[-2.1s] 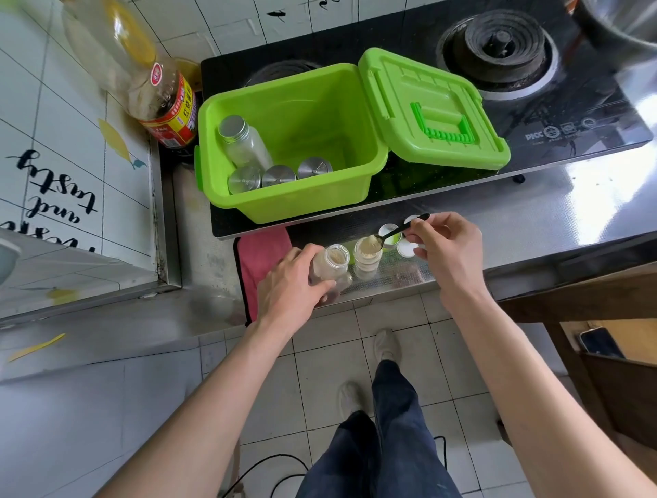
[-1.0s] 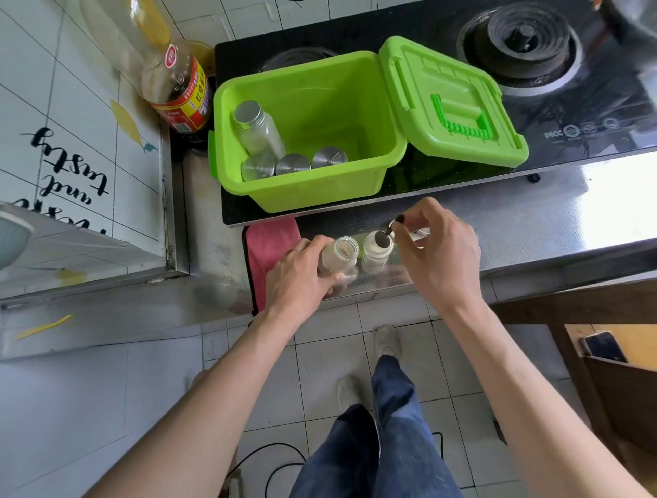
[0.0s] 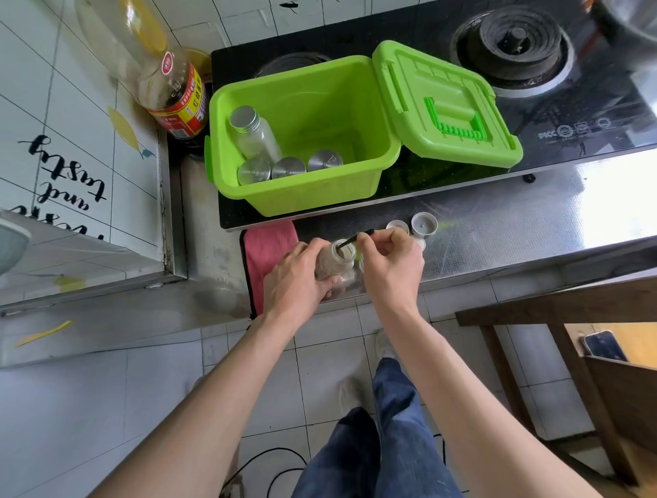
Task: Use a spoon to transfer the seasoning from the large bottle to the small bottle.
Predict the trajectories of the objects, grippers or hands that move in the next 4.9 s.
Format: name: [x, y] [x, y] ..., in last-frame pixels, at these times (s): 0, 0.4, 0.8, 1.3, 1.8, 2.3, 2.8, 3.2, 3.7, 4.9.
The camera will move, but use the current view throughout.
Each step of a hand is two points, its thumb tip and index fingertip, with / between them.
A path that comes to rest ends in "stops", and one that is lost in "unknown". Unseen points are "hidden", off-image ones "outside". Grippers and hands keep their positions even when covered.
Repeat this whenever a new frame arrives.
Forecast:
small black spoon: [352, 239] [354, 245] [356, 246] [363, 238] [374, 236] [383, 229] [408, 228] [404, 230] [382, 238] [350, 246]
right hand: [363, 234]/[366, 243] [363, 239]/[371, 246] [363, 241]/[372, 245] [379, 231]/[385, 237] [393, 225]/[399, 231] [407, 217]/[412, 221] [432, 216]/[438, 221] [426, 219]/[430, 226] [385, 236]/[390, 234] [357, 244]/[364, 248]

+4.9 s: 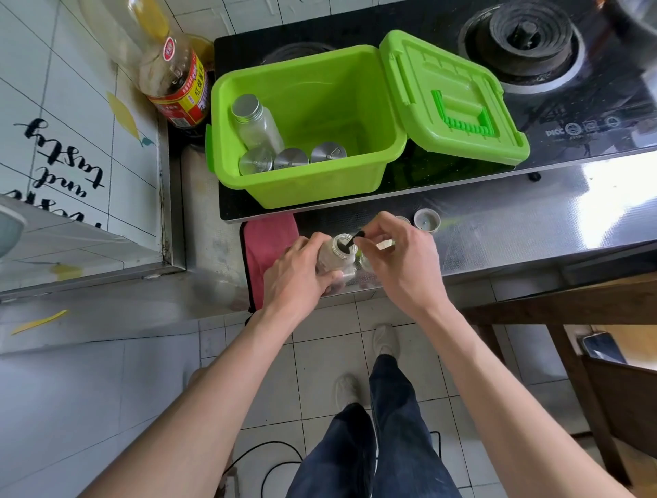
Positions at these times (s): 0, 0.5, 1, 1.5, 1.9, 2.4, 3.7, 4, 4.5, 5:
small black spoon: [352, 240] [357, 238] [353, 239] [365, 231] [365, 236] [362, 236] [388, 226] [404, 225] [407, 225] [378, 237]
right hand: [359, 238]/[366, 242] [369, 232]/[378, 238] [361, 237]/[370, 242] [379, 224]/[386, 227] [380, 230]/[390, 236] [376, 231]/[386, 237] [413, 218]/[425, 221] [428, 216]/[440, 222] [430, 216]/[440, 222] [383, 236]/[385, 235]

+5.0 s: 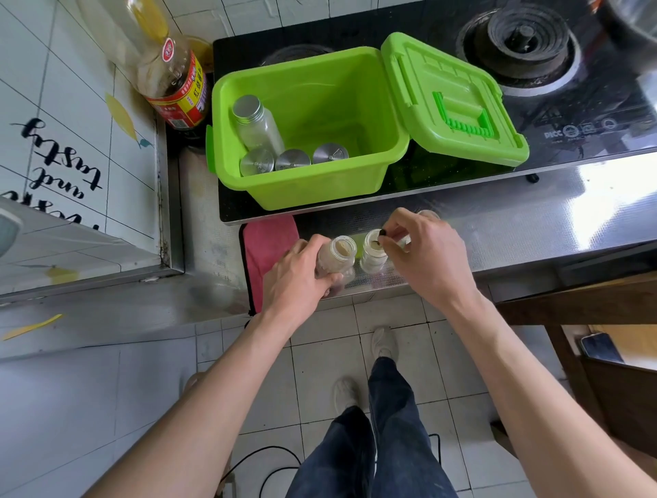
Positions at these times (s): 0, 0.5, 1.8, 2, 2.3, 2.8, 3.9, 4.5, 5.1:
small black spoon: [380, 238] [384, 234] [346, 245] [347, 244] [355, 237] [353, 241] [396, 226] [409, 225] [384, 230]
right hand: [385, 237]/[387, 236] [391, 230]/[394, 231] [349, 245]/[357, 248] [347, 246]/[356, 250] [368, 231]/[379, 238] [363, 235]/[377, 243] [422, 219]/[435, 223] [429, 215]/[438, 223] [392, 226]/[393, 228]

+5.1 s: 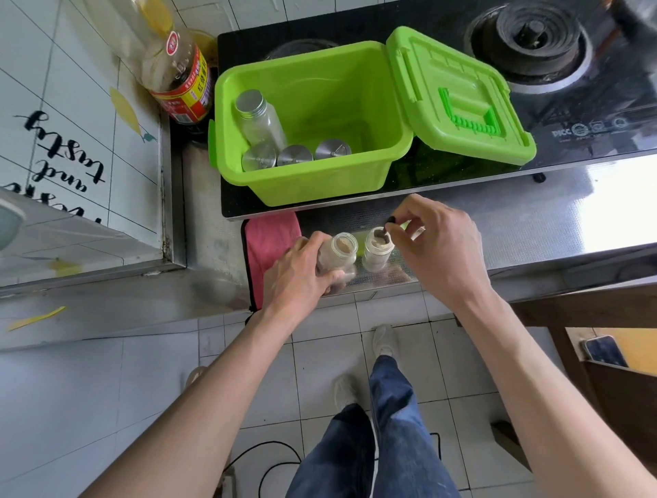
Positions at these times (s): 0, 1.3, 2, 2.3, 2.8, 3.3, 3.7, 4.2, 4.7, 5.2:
small black spoon: [386, 228] [355, 238] [360, 238] [367, 238] [362, 237] [365, 231] [376, 230] [389, 222] [414, 222] [397, 225]
right hand: [394, 223]/[395, 226] [365, 229]/[368, 238] [371, 233]/[379, 236] [385, 231]/[392, 234] [378, 229]/[384, 233] [381, 222]/[386, 225] [397, 221]/[402, 226] [416, 211]/[423, 218] [442, 213]/[447, 217] [408, 215]/[413, 217]

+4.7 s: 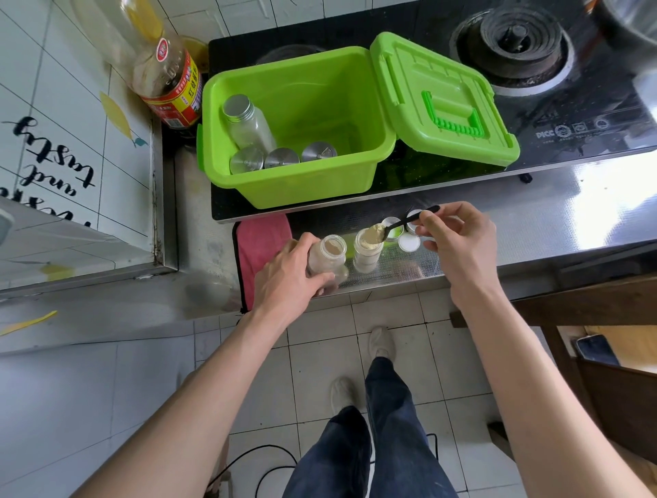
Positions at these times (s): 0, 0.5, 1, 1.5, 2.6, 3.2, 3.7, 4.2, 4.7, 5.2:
small black spoon: [400, 223] [383, 225] [371, 230] [374, 228] [341, 239] [358, 235] [365, 233] [393, 224] [394, 224] [374, 227]
right hand: [427, 214]/[432, 217] [393, 216]/[399, 218] [378, 227]/[380, 227] [379, 227]/[384, 230] [341, 242]/[350, 245] [376, 229]/[383, 236] [385, 228]/[394, 233] [419, 215]/[432, 221] [411, 212]/[418, 221] [380, 223]/[383, 226]

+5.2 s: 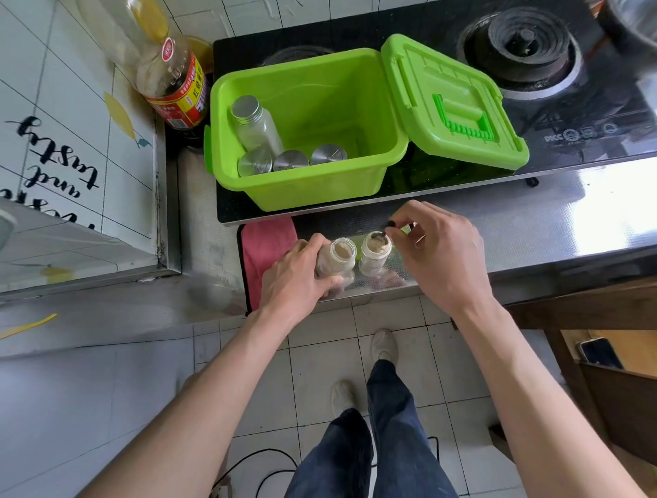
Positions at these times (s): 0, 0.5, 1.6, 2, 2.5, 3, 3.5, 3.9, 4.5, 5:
small black spoon: [385, 231] [388, 226] [346, 246] [359, 242] [367, 240] [365, 242] [367, 240] [375, 237] [403, 228] [411, 229]
right hand: [391, 227]/[394, 230] [394, 224]/[401, 228] [347, 248]/[354, 250] [369, 237]/[381, 243] [382, 237]/[390, 242] [377, 239]/[388, 244] [383, 236]/[387, 240] [394, 232]/[399, 237] [426, 223]/[430, 225] [434, 222]/[442, 227]

